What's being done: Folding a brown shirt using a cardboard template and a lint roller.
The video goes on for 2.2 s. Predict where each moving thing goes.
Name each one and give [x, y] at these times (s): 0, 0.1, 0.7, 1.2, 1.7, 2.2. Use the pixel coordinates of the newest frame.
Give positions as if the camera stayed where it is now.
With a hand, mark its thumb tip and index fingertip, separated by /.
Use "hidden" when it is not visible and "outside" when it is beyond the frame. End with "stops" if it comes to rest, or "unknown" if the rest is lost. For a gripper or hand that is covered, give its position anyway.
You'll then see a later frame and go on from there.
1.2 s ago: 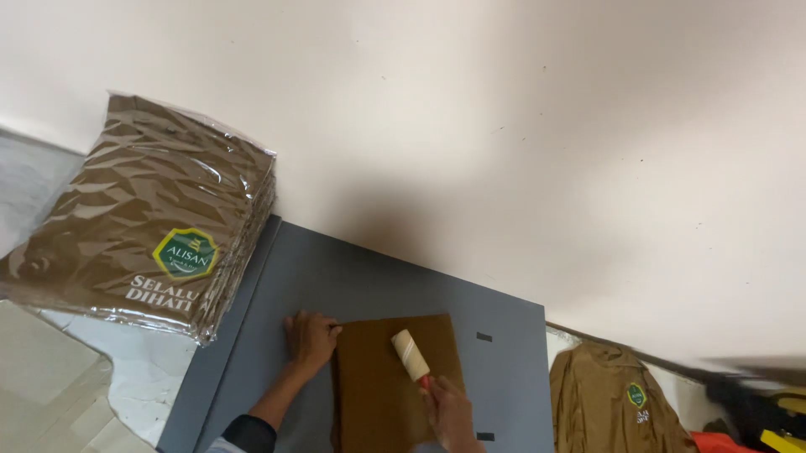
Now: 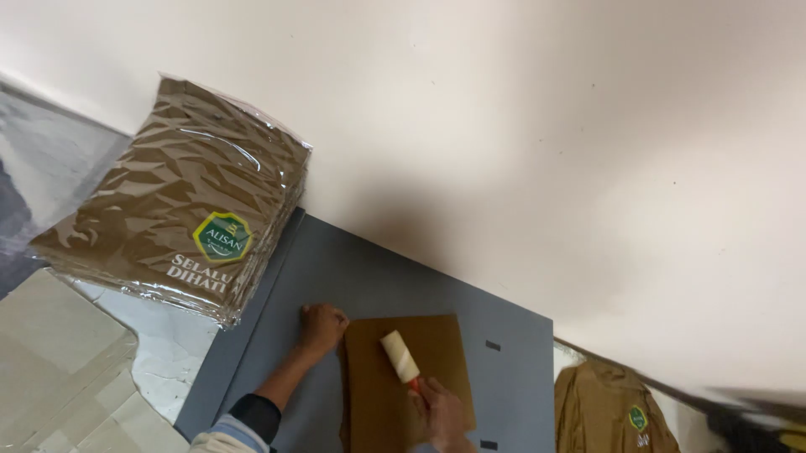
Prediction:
lint roller with red handle: [404, 365] [445, 342] [490, 344] [489, 336] [468, 387] [481, 405]
left hand: [345, 316]/[343, 322] [346, 315]/[344, 319] [368, 421]/[357, 325] [364, 429]/[356, 330] outside/[360, 350] outside/[360, 349]
right hand: [426, 381]/[429, 376] [449, 371]/[451, 369] [475, 368]/[478, 376] [482, 358]/[487, 365] [461, 415]/[463, 421] [471, 433]/[476, 434]

